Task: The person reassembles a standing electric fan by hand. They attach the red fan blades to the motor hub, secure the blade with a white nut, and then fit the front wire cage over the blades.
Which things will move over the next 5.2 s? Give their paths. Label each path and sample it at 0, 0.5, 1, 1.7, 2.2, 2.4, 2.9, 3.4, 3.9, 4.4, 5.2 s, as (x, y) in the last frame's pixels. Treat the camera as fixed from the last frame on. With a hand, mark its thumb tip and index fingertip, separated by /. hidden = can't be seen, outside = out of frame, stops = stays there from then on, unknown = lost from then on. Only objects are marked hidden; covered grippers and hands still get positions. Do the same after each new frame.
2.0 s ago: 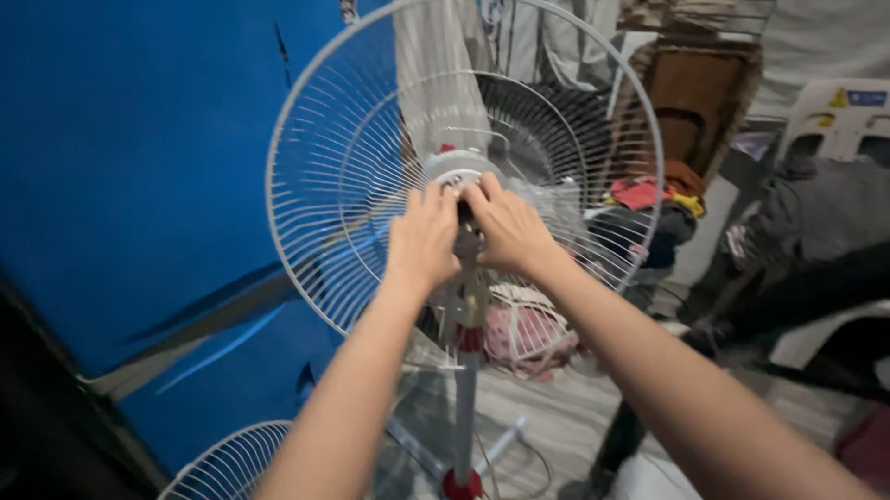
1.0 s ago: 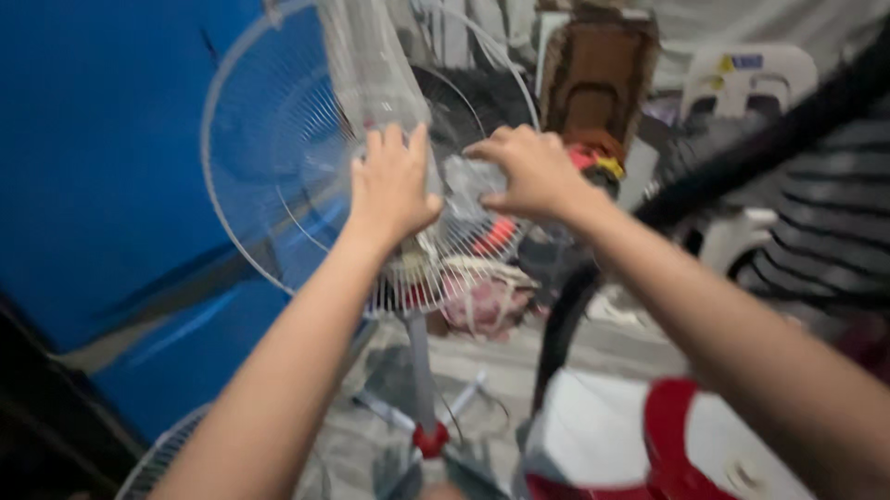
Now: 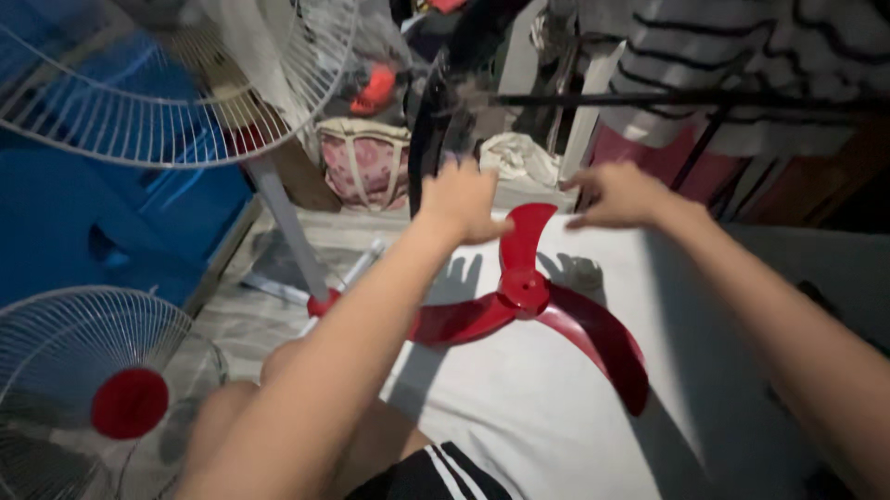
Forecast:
red three-blade fan propeller: (524, 293) (510, 306) (439, 120) outside outside outside (175, 12) (179, 10) (180, 13) (189, 12) (202, 13)
left hand: (507, 231)/(488, 179) (493, 328)/(484, 288) (393, 173)/(396, 89) outside outside outside (121, 0)/outside outside outside outside outside
right hand: (568, 233)/(563, 188) (504, 295)/(536, 267) (438, 107)/(435, 97) outside outside outside outside outside outside outside outside

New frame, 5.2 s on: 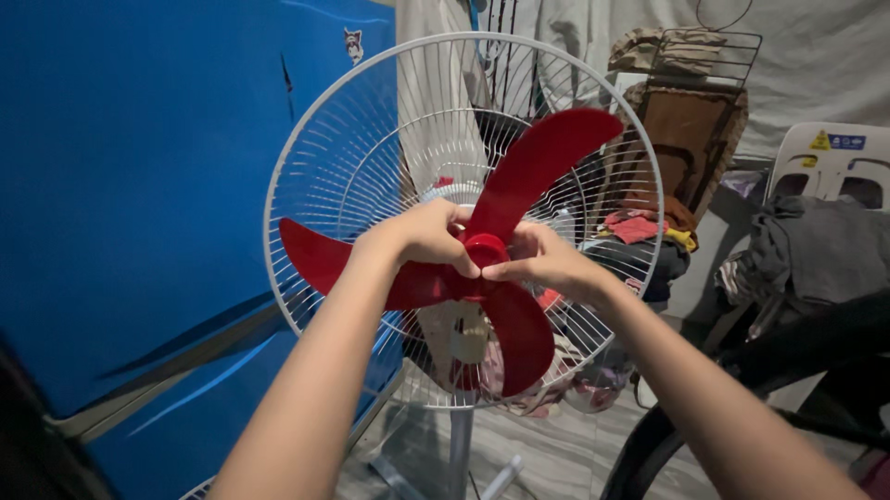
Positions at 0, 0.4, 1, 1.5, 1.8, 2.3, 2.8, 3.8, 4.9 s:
red three-blade fan propeller: (481, 261) (480, 261) (469, 256) (464, 249) (457, 249) (454, 242) stops
white plastic blade nut: hidden hidden hidden hidden hidden hidden outside hidden (428, 307)
left hand: (468, 276)/(486, 242) (465, 271)/(483, 244) (466, 262)/(460, 226) (426, 303)/(414, 248) (410, 342)/(398, 263) (416, 289)/(394, 212) (616, 344)/(603, 295) outside (423, 241)/(432, 231)
right hand: (491, 276)/(479, 248) (487, 275)/(483, 251) (488, 266)/(480, 238) (516, 286)/(514, 253) (529, 313)/(531, 254) (557, 286)/(560, 228) (733, 318)/(737, 296) outside (428, 290)/(417, 221)

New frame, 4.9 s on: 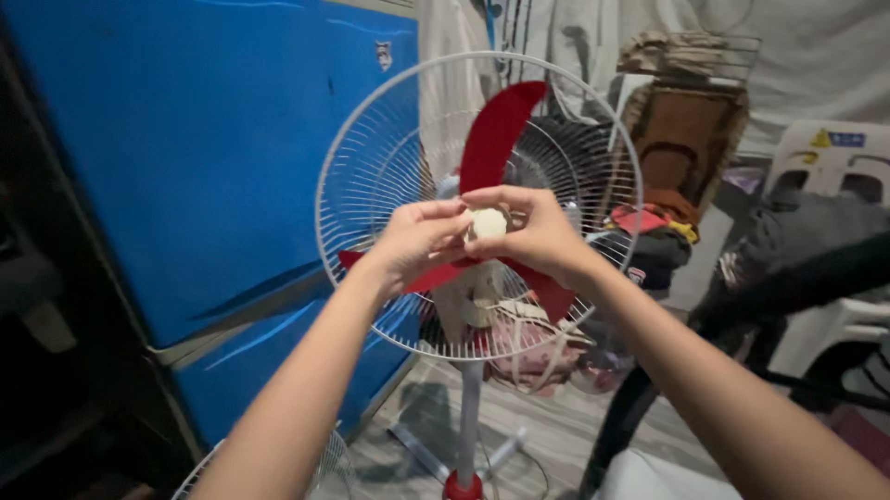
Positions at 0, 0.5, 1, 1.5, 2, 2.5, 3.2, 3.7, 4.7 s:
white plastic blade nut: (487, 225) (455, 218) (466, 219) (481, 211) (484, 208) (480, 213) (471, 202) (471, 202) (477, 210)
left hand: (464, 218)/(470, 213) (462, 222)/(470, 231) (466, 229)/(476, 234) (486, 236)/(478, 222) (492, 229)/(471, 197) (477, 246)/(486, 203) (477, 247)/(489, 206) (471, 244)/(489, 192) (476, 245)/(505, 202)
right hand: (470, 249)/(462, 201) (458, 256)/(460, 207) (473, 252)/(476, 218) (487, 242)/(486, 220) (498, 240)/(490, 219) (491, 243)/(493, 219) (487, 244)/(485, 218) (494, 250)/(469, 228) (483, 258)/(478, 234)

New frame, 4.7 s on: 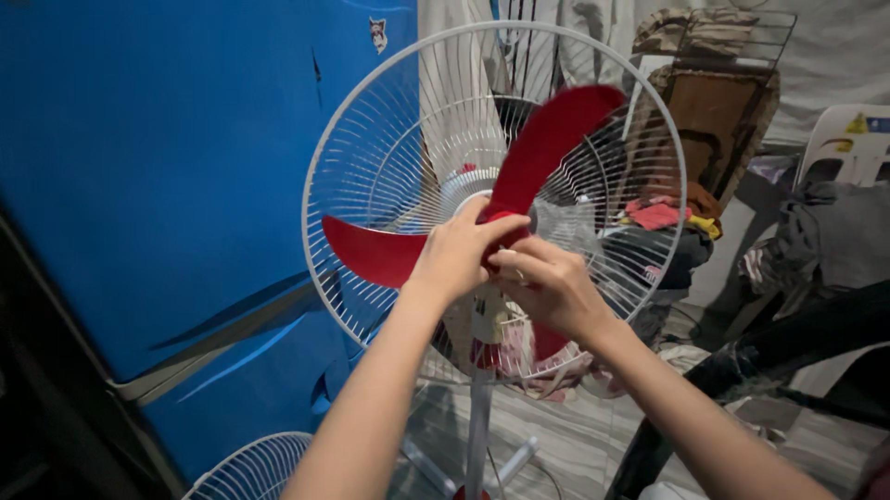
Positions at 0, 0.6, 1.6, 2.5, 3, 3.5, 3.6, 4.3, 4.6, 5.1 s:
white plastic blade nut: (510, 265) (503, 254) (506, 249) (502, 243) (504, 248) (503, 250) (504, 250) (501, 250) (497, 249) (493, 248)
left hand: (490, 266)/(525, 217) (491, 274)/(507, 219) (481, 282)/(495, 225) (482, 270)/(494, 222) (487, 273)/(493, 224) (484, 276)/(496, 227) (483, 276)/(491, 228) stops
right hand: (501, 285)/(496, 258) (496, 278)/(489, 240) (510, 247)/(509, 215) (498, 281)/(494, 242) (501, 272)/(506, 240) (498, 277)/(511, 242) (491, 264)/(513, 244) (491, 269)/(512, 260) (496, 284)/(501, 268) (487, 286)/(483, 268)

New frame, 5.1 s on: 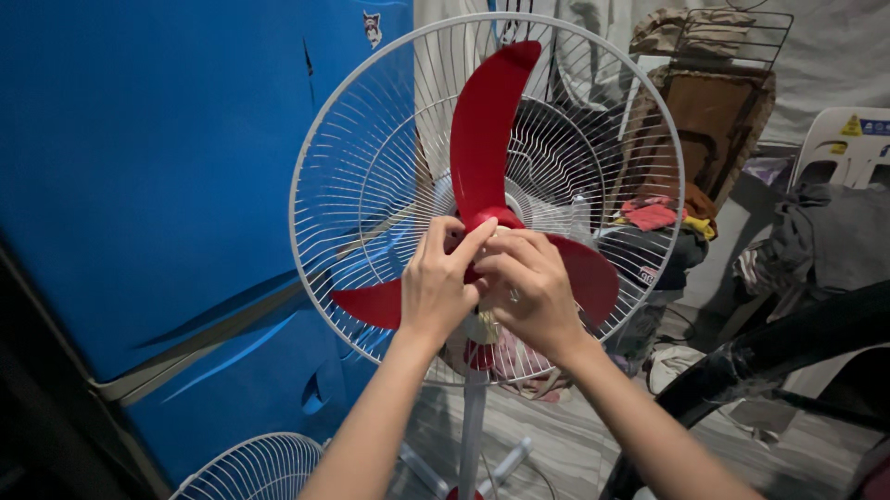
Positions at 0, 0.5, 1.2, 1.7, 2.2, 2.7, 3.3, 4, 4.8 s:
left hand: (484, 278)/(490, 221) (485, 276)/(492, 221) (478, 273)/(492, 220) (479, 275)/(493, 219) (487, 275)/(492, 222) (493, 288)/(474, 242) (494, 281)/(495, 215) (490, 310)/(479, 266) (478, 328)/(474, 271)
right hand: (486, 286)/(483, 267) (490, 285)/(488, 281) (489, 266)/(510, 246) (488, 270)/(509, 253) (498, 280)/(501, 245) (492, 266)/(512, 225) (500, 276)/(508, 228) (511, 275)/(517, 227) (510, 275)/(516, 229)

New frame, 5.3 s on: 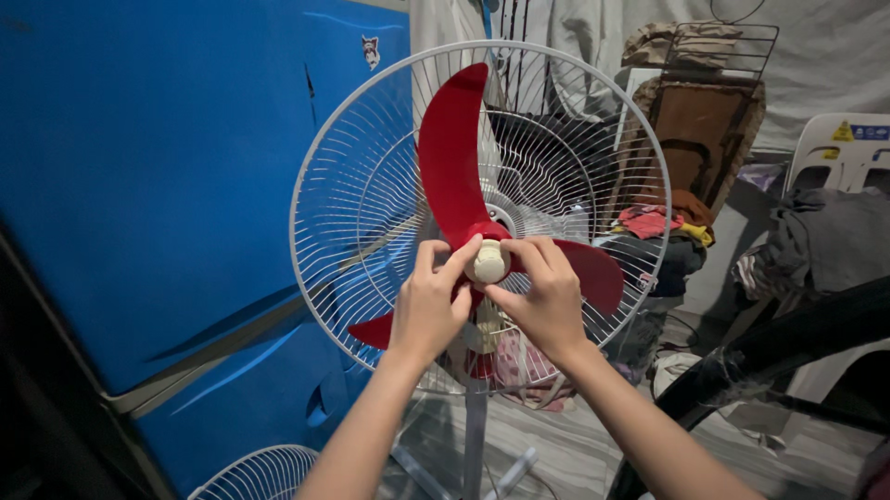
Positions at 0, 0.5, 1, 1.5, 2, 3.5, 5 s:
left hand: (468, 286)/(478, 237) (465, 298)/(458, 251) (462, 307)/(463, 230) (474, 293)/(479, 235) (466, 289)/(479, 236) (471, 288)/(480, 236) (470, 282)/(477, 238)
right hand: (484, 284)/(505, 246) (489, 290)/(471, 238) (487, 290)/(475, 263) (484, 288)/(478, 266) (477, 278)/(489, 259) (472, 292)/(468, 279) (471, 290)/(470, 270)

